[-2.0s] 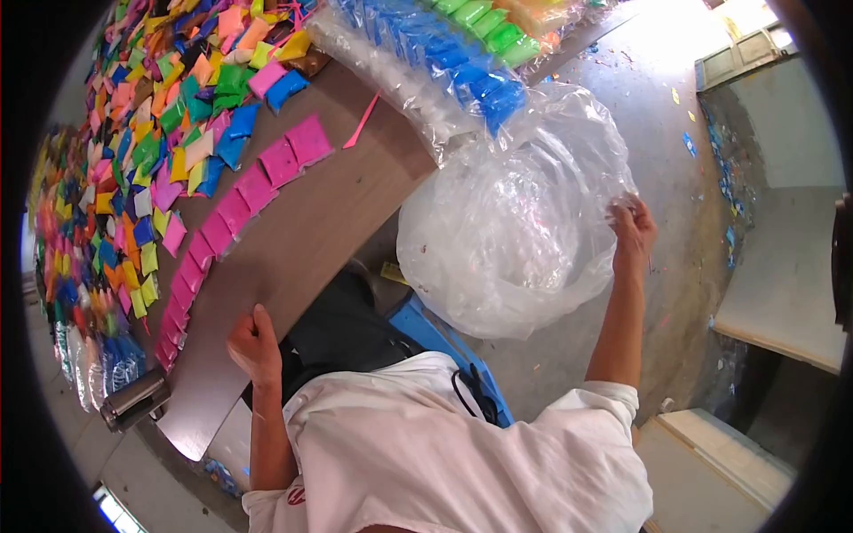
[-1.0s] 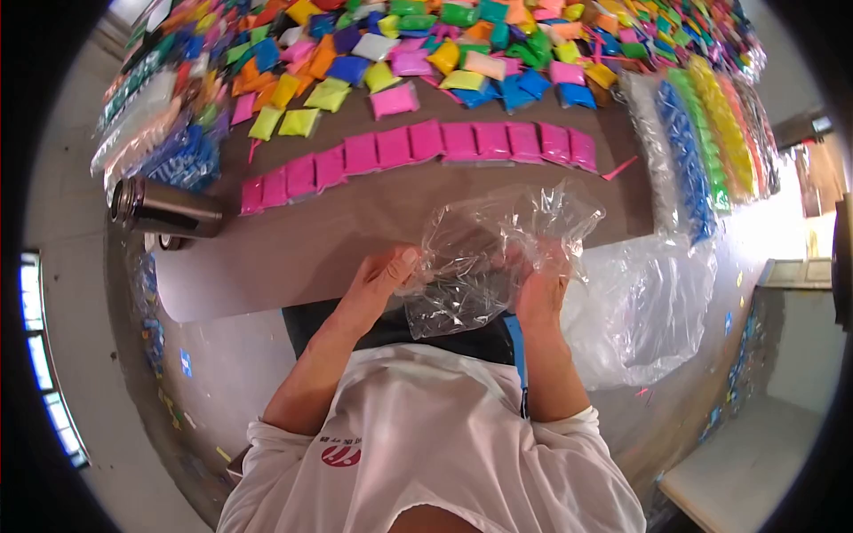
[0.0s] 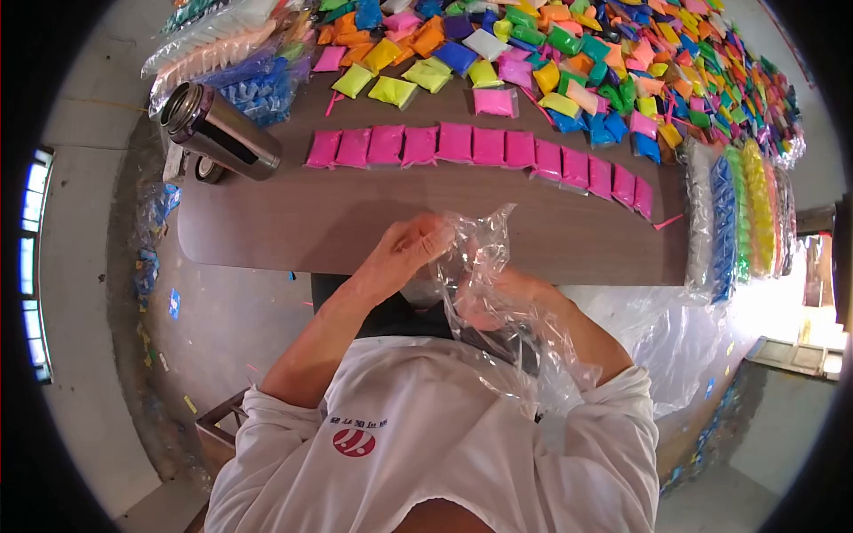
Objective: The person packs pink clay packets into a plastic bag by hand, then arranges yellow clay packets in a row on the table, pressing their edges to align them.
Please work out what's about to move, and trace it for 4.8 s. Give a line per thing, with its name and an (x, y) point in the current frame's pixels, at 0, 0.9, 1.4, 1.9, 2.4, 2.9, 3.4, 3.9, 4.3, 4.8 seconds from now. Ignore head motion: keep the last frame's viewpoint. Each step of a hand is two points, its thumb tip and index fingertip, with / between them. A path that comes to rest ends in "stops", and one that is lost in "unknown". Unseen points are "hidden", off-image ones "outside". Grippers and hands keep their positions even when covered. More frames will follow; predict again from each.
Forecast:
clear plastic bag: (504, 306) (492, 217) (494, 236) (507, 238) (523, 240) (534, 236) (526, 273) (542, 284) (547, 287) (532, 206)
left hand: (447, 231)/(449, 235) (415, 238)/(415, 265) (397, 236)/(395, 262) (405, 238)/(401, 262) (417, 250)/(408, 272) (440, 268)/(420, 281) (469, 319)/(449, 325) (491, 341)/(469, 343) (493, 345)/(469, 345) (436, 308)/(425, 313)
right hand: (458, 261)/(442, 277) (585, 201)/(619, 161) (584, 233)/(581, 229) (608, 237)/(604, 229) (640, 239)/(644, 220) (543, 266)/(531, 240) (576, 226)/(569, 237) (609, 238)/(596, 242) (591, 262)/(592, 264) (503, 275)/(501, 270)

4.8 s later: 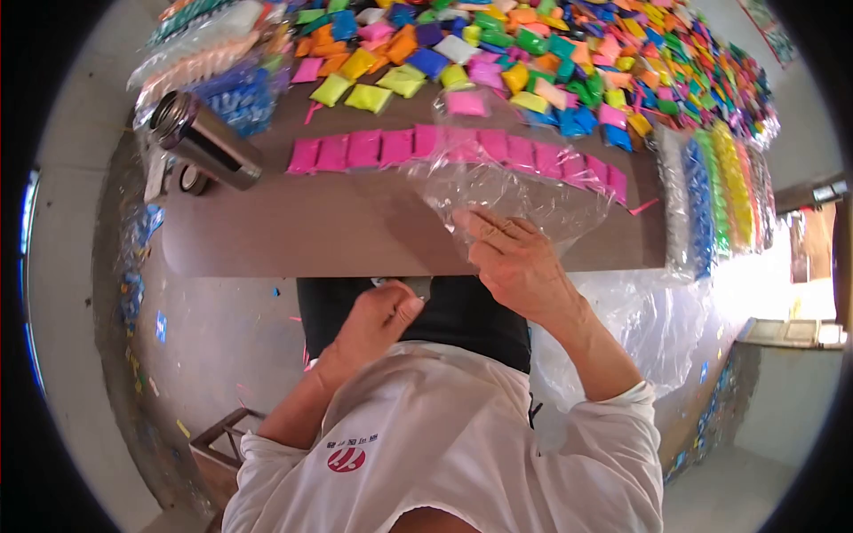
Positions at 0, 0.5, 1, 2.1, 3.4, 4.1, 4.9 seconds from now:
clear plastic bag: (507, 193) (448, 217) (450, 220) (443, 226) (460, 221) (457, 225) (456, 216)
pink clay packet: (616, 185) (616, 185) (616, 185) (616, 185) (618, 161) (604, 155) (410, 246)
pink clay packet: (596, 175) (596, 175) (596, 175) (596, 175) (596, 175) (596, 175) (398, 248)
left hand: (420, 301)/(411, 309) (341, 226)/(347, 238) (383, 232)/(381, 232) (369, 225)/(374, 229) (368, 225)/(371, 235) (369, 231)/(372, 236) (379, 228)/(381, 224)
right hand: (484, 262)/(481, 257) (458, 285)/(447, 277) (439, 310)/(424, 266) (474, 262)/(487, 234) (623, 176)/(623, 155) (611, 166)/(614, 148) (402, 247)/(413, 228)

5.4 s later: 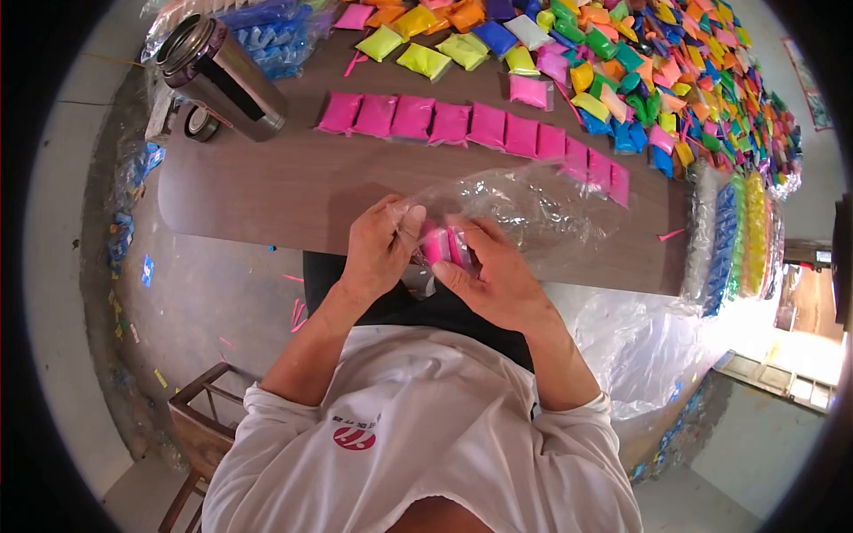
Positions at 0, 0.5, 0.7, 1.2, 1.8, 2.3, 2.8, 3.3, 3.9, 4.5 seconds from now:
clear plastic bag: (507, 216) (513, 244) (518, 238) (511, 228) (515, 230) (509, 227) (513, 227) (510, 227) (515, 232) (505, 225)
pink clay packet: (454, 247) (440, 247) (439, 241) (441, 233) (434, 236) stops
pink clay packet: (435, 247) (426, 250) (424, 244) (421, 236) (417, 242) (417, 227) stops
pink clay packet: (618, 184) (618, 184) (618, 184) (618, 184) (618, 184) (618, 184) (623, 176) (597, 167) (648, 267) (479, 238)
pink clay packet: (598, 171) (598, 171) (598, 171) (598, 171) (598, 171) (598, 171) (598, 171) (598, 171) (633, 275) (461, 241)
right hand: (436, 267)/(448, 227) (431, 271)/(449, 224) (425, 267)/(448, 216) (429, 253)/(440, 221) (426, 259)/(436, 235) (555, 259)/(560, 241) (624, 196)/(628, 167) (592, 198)/(605, 155) (638, 283)/(647, 243) (470, 270)/(493, 217)

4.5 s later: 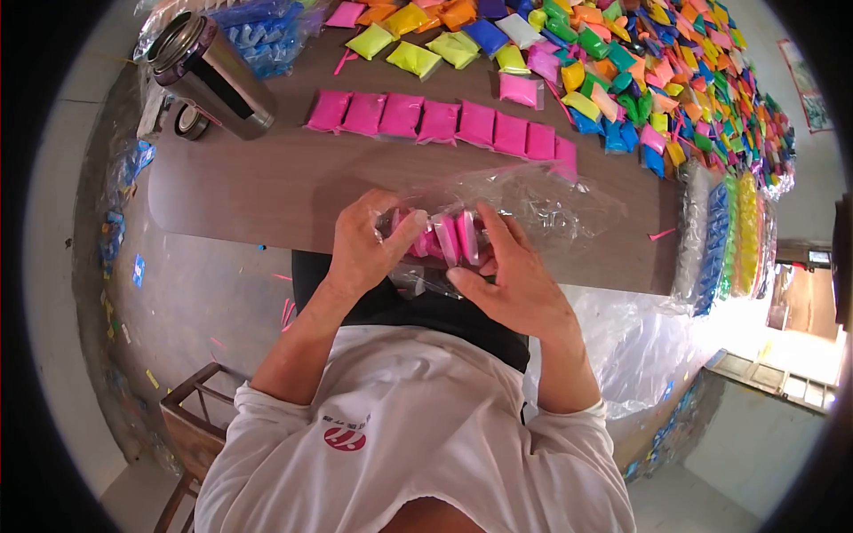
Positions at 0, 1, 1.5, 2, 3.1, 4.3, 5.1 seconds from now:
pink clay packet: (565, 159) (565, 153) (553, 139) (626, 160) (511, 229) (511, 234) (521, 232)
pink clay packet: (540, 143) (540, 143) (549, 139) (622, 156) (490, 228) stops
pink clay packet: (510, 135) (510, 135) (510, 135) (510, 135) (510, 135) (510, 135) (550, 116)
right hand: (457, 269)/(481, 215) (572, 176)/(576, 141) (551, 168)/(564, 121) (610, 166)/(625, 145) (490, 226)/(507, 215) (642, 197)/(628, 191) (544, 142)/(546, 109)

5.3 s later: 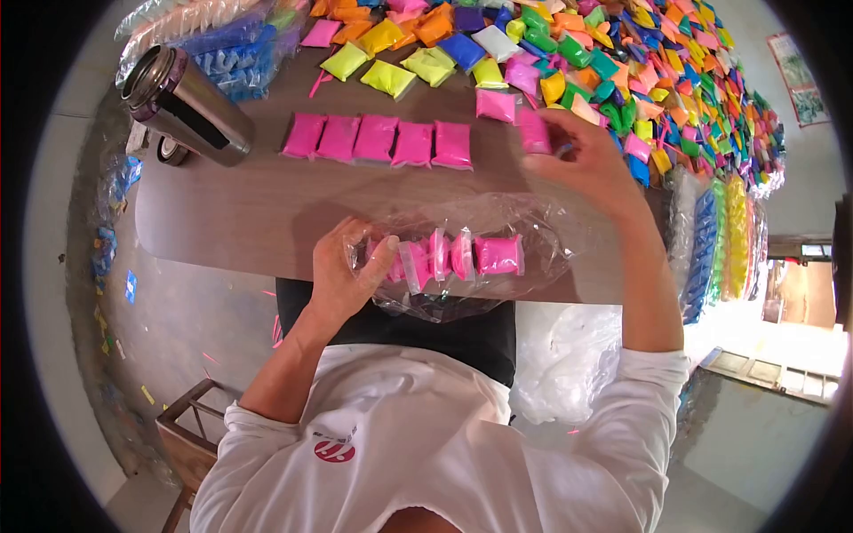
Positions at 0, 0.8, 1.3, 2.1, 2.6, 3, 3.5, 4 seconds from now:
pink clay packet: (500, 255) (497, 254) (495, 255) (479, 260) stops
pink clay packet: (534, 131) (631, 151) (542, 251) (523, 247) (512, 251) (504, 257) stops
pink clay packet: (452, 145) (598, 163) (525, 254) (503, 261) stops
right hand: (527, 163)/(533, 120) (606, 177)/(597, 125) (522, 258)/(535, 251) (505, 247)/(501, 247) (495, 253)/(520, 253) (513, 256)/(530, 268) (513, 248)/(519, 238) (523, 250)/(532, 262)

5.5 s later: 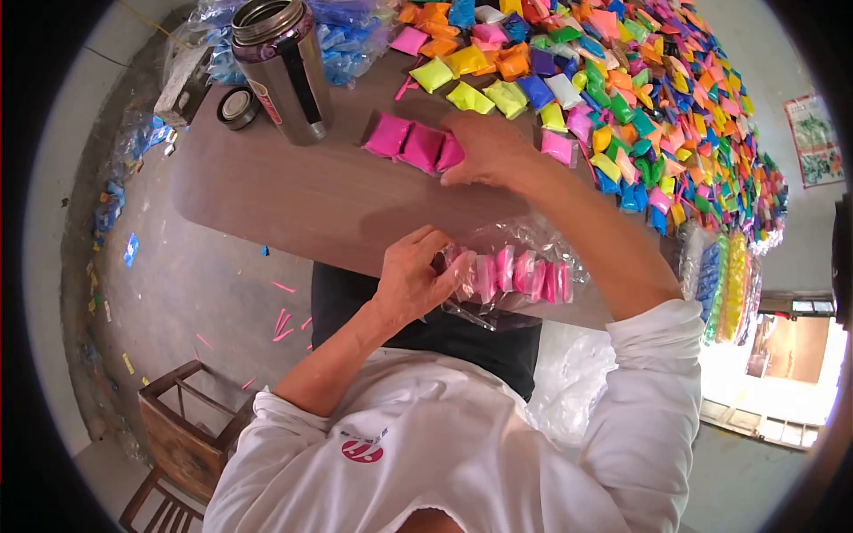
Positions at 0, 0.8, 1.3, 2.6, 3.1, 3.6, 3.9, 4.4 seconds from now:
clear plastic bag: (509, 270) (508, 272) (523, 267) (529, 274) (528, 271) (532, 270) (519, 274) (508, 278)
pink clay packet: (450, 152) (462, 158) (651, 276) (586, 280) (584, 275) (590, 275) (589, 277) hidden
pink clay packet: (422, 147) (444, 164) (606, 279) (556, 278) (552, 276) (555, 275) (567, 276) hidden
right hand: (453, 174)/(450, 128) (459, 181)/(472, 157) (623, 276)/(630, 241) (589, 282)/(587, 265) (590, 279)/(592, 274) (657, 268)/(649, 260) (522, 164)/(519, 151) (429, 150)/(442, 135)

